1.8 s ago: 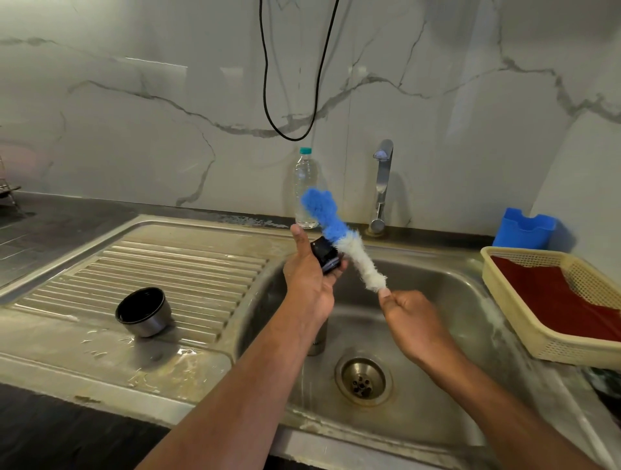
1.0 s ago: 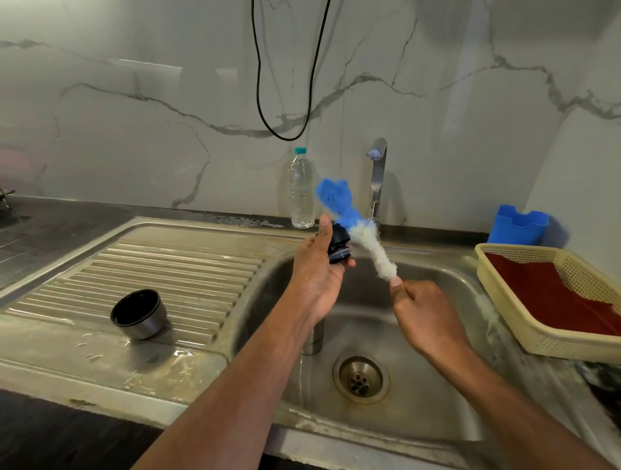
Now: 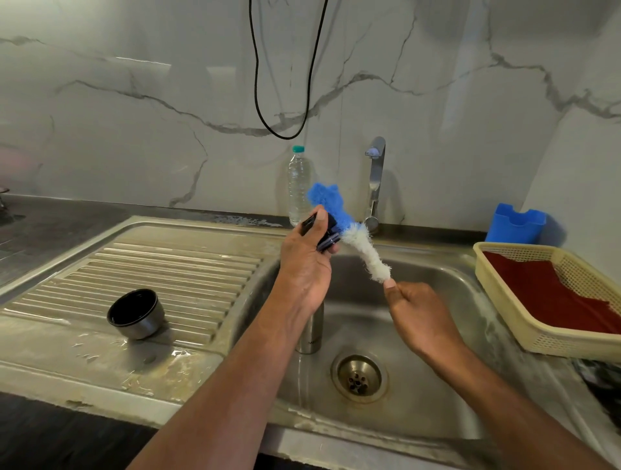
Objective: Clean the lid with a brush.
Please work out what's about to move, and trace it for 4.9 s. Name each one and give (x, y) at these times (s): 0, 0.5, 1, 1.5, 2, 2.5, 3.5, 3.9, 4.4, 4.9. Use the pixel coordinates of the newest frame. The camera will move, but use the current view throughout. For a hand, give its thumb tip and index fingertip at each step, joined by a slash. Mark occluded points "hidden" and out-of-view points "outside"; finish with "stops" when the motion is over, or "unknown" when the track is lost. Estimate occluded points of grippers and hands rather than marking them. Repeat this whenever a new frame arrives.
blue and white bottle brush: (366, 247) (362, 237) (363, 236) (365, 238) (369, 237) (346, 242) (350, 244) (344, 247) (355, 246) (385, 230)
black thermos stopper lid: (322, 232) (333, 238) (334, 238) (318, 226) (326, 225) (315, 236) (308, 227) (302, 230) (298, 223) (314, 218)
left hand: (325, 216)/(329, 215) (323, 220)/(337, 218) (326, 219)/(328, 220) (307, 209)/(315, 213) (315, 212)/(317, 213) (306, 211)/(325, 210) (291, 209)/(315, 207) (283, 215)/(319, 210) (272, 218)/(315, 206) (311, 201)/(316, 212)
right hand: (386, 277)/(395, 313) (383, 273)/(390, 309) (385, 272)/(397, 310) (384, 274)/(398, 311) (387, 273)/(397, 310) (375, 277)/(389, 314) (376, 277)/(388, 314) (376, 278)/(389, 315) (379, 279)/(391, 316) (406, 262)/(409, 300)

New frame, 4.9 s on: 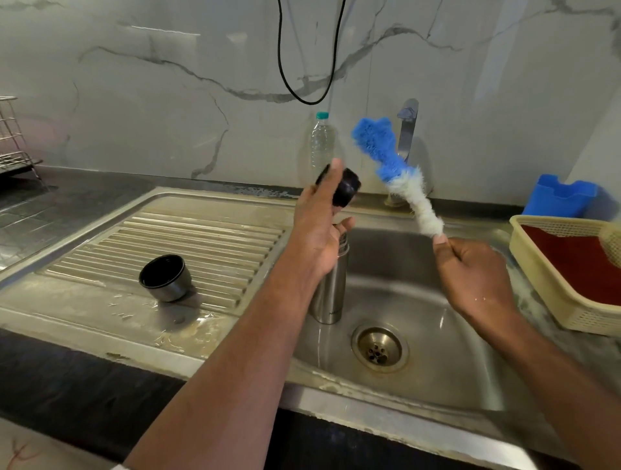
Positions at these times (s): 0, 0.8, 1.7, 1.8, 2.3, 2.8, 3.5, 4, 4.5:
blue and white bottle brush: (416, 198) (419, 212) (423, 206) (424, 206) (415, 214) (398, 177) (445, 203) (449, 214) (442, 215)
black thermos stopper lid: (341, 185) (320, 337) (320, 341) (320, 341) (320, 341) (320, 341) (320, 341) (320, 341) hidden
steel thermos cup with black lining: (166, 278) (166, 278) (166, 278) (166, 278) (176, 278) (337, 164) (403, 206) (408, 218) (405, 220)
left hand: (338, 167)/(342, 179) (335, 341)/(321, 319) (339, 300)/(313, 271) (311, 268)/(280, 242) (174, 291)/(161, 262) (361, 173)/(347, 165) (404, 199)/(411, 201) (406, 209)/(410, 212) (405, 212)/(408, 216)
right hand: (437, 232)/(439, 272) (443, 240)/(445, 276) (445, 237)/(444, 274) (445, 237)/(442, 274) (434, 251)/(425, 274) (436, 228)/(425, 226) (468, 241)/(465, 269) (472, 247)/(480, 279) (467, 251)/(479, 282)

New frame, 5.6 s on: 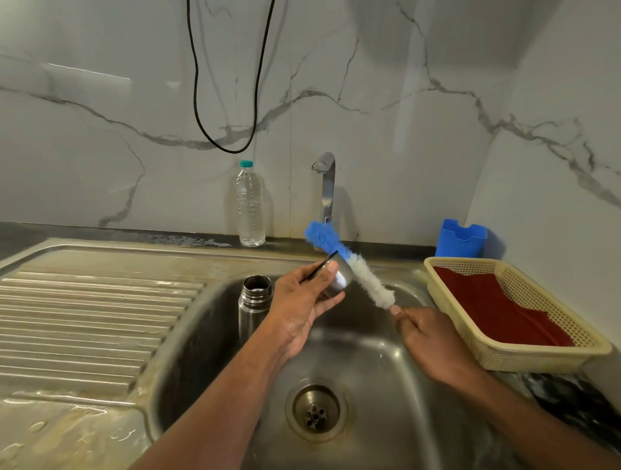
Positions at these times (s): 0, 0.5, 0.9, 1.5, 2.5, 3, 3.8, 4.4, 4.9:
blue and white bottle brush: (370, 281) (366, 269) (371, 279) (369, 270) (361, 281) (369, 280) (364, 286) (364, 276) (361, 271)
steel thermos cup with black lining: (334, 274) (328, 274) (330, 273) (325, 266) (313, 271) (319, 264) (314, 267) (313, 260) (278, 227)
left hand: (333, 268)/(336, 269) (330, 264)/(335, 270) (335, 268)/(336, 271) (325, 260)/(330, 261) (325, 260)/(326, 257) (324, 261)/(322, 257) (325, 252)/(328, 252) (309, 256)/(312, 250) (273, 218)/(277, 219)
right hand: (392, 303)/(405, 336) (390, 302)/(406, 336) (388, 305)/(404, 339) (389, 301)/(402, 336) (381, 309)/(397, 344) (386, 305)/(402, 341) (383, 310)/(396, 345) (383, 306)/(402, 341) (391, 307)/(384, 317)

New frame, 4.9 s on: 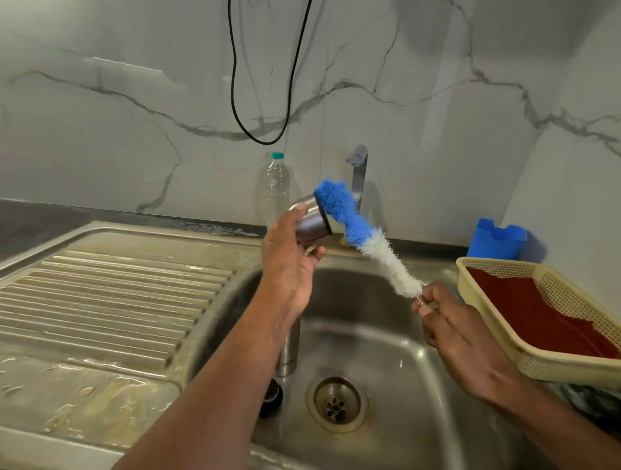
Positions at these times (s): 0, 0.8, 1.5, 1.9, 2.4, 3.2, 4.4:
blue and white bottle brush: (393, 266) (351, 277) (363, 271) (372, 281) (372, 272) (371, 281) (387, 263)
steel thermos cup with black lining: (310, 218) (298, 218) (301, 212) (305, 224) (307, 216) (298, 223) (344, 254)
left hand: (306, 210)/(309, 211) (289, 206)/(297, 218) (295, 203)/(299, 208) (321, 225)/(294, 215) (293, 206)/(308, 213) (326, 223)/(284, 210) (365, 276)/(309, 212)
right hand: (423, 304)/(415, 314) (397, 315)/(380, 318) (403, 309)/(390, 302) (403, 308)/(391, 309) (400, 310)/(395, 291) (396, 307)/(392, 317) (419, 300)/(409, 297)

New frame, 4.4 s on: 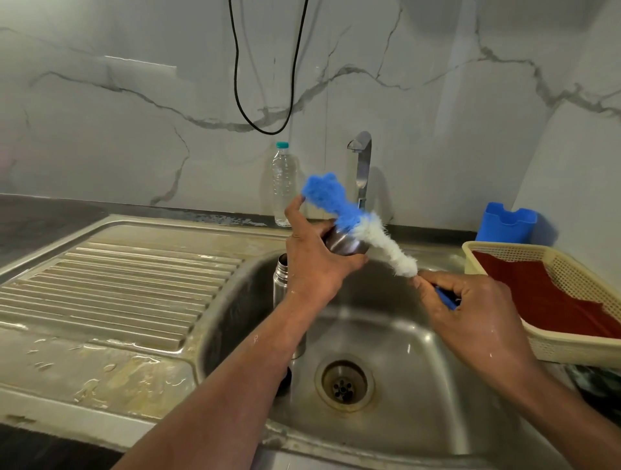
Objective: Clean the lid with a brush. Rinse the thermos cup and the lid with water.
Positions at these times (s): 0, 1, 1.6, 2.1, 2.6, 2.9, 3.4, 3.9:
blue and white bottle brush: (388, 247) (397, 260) (394, 265) (390, 280) (424, 233) (608, 181) (553, 174) (540, 164)
steel thermos cup with black lining: (346, 239) (317, 387) (309, 409) (314, 406) stops
left hand: (368, 261)/(311, 199) (333, 406)/(321, 381) (329, 424)/(319, 404) (373, 305)/(361, 290) (366, 279)/(350, 248) (372, 283)/(351, 249) stops
right hand: (419, 283)/(409, 280) (421, 286)/(415, 298) (421, 295)/(418, 312) (428, 309)/(421, 307) (478, 264)/(465, 257) outside (585, 157)/(574, 155) (552, 166)/(540, 169)

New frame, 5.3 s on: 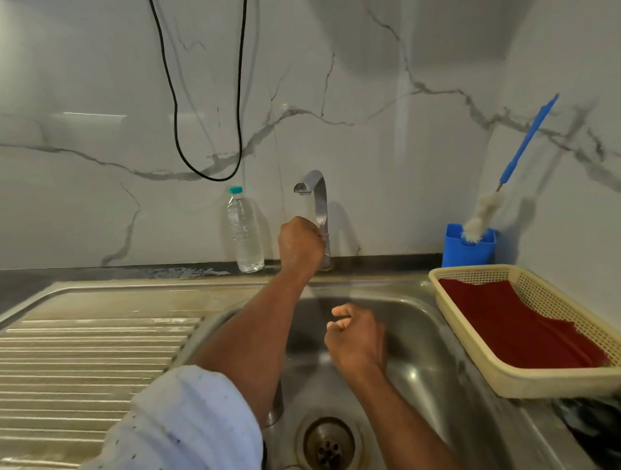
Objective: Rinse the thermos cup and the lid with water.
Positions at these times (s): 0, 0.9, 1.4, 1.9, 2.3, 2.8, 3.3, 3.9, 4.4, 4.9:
steel thermos flask: (275, 402) (267, 363) (321, 316) (321, 321) (311, 333) (322, 328) (325, 322) (314, 303) (310, 290) (304, 283)
left hand: (315, 237)/(321, 238) (285, 347)/(263, 308) (338, 259)/(331, 265) (321, 248)/(314, 262) (313, 260)/(312, 265) (321, 249)/(330, 256) (333, 265)/(324, 266) (319, 249)/(310, 257) (314, 246)/(295, 251) (310, 244)/(297, 249)
right hand: (335, 325)/(335, 312) (295, 367)/(306, 330) (295, 326)/(324, 314) (294, 337)/(330, 315) (286, 344)/(301, 332) (298, 342)/(307, 337) (291, 335)/(320, 320) (293, 343)/(328, 315) (299, 340)/(334, 304) (290, 331)/(326, 292)

